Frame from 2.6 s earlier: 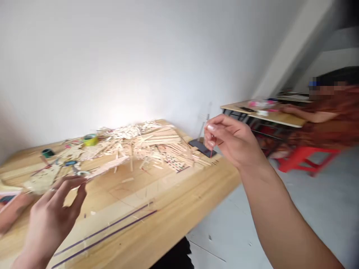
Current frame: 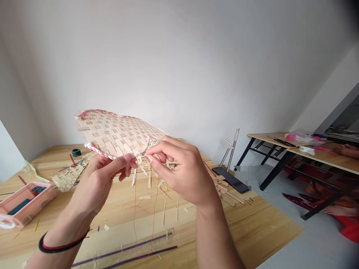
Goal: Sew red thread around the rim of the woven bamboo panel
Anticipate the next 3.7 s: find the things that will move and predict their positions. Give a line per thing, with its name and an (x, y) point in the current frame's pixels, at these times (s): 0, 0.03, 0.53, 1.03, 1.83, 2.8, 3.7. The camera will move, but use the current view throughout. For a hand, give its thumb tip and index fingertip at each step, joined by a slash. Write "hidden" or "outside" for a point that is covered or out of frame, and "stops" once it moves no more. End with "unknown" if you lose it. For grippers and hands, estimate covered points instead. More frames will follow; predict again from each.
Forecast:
woven bamboo panel: (119, 134) (118, 134) (114, 125) (104, 114) (88, 93) (86, 93) (99, 82)
red thread with needle: (146, 209) (146, 209) (143, 209) (147, 209) (132, 207) (133, 204) (136, 204)
right hand: (151, 155)/(148, 163) (151, 155)/(148, 162) (152, 153)/(149, 160) (151, 154)/(147, 164) (139, 152)/(138, 162) (133, 151)/(131, 158) (129, 149)/(127, 148)

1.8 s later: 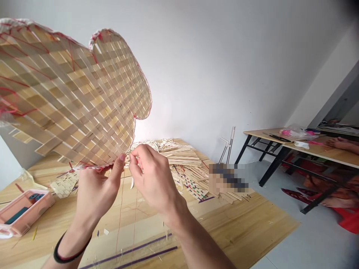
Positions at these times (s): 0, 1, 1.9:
woven bamboo panel: (81, 101) (80, 100) (93, 89)
left hand: (127, 158)/(124, 172) (122, 155)/(122, 162) (122, 153)/(117, 168)
right hand: (134, 155)/(133, 165) (128, 155)/(126, 161) (124, 152)/(123, 152)

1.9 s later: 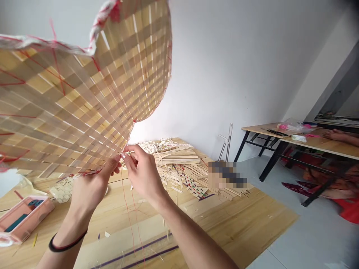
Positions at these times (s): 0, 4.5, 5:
right hand: (121, 154)/(121, 154) (121, 159)/(124, 164) (129, 149)/(129, 158)

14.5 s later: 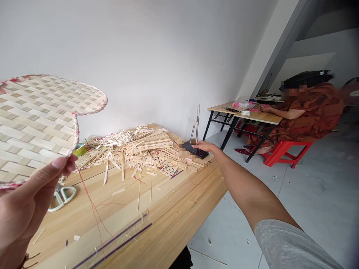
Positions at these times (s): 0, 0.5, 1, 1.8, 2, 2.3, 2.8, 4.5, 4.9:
red thread with needle: hidden hidden (83, 207) (90, 207) (97, 206) (95, 207) (94, 208) (82, 214) (80, 215)

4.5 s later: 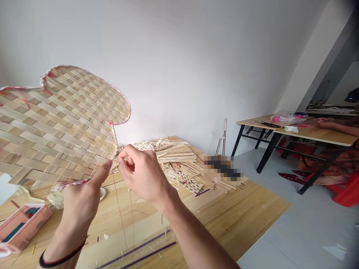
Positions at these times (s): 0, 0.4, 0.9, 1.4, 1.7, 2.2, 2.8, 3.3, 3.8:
woven bamboo panel: hidden (59, 123) (62, 130) (53, 122) (46, 127) (50, 126) (46, 128) (65, 119) (71, 127)
right hand: (120, 162)/(123, 167) (116, 159)/(117, 165) (115, 162)/(114, 165) (110, 158)/(111, 159) (109, 161)/(109, 161) (105, 157)/(110, 158) (107, 156)/(110, 160) (111, 151)/(114, 156) (128, 143)/(134, 146)

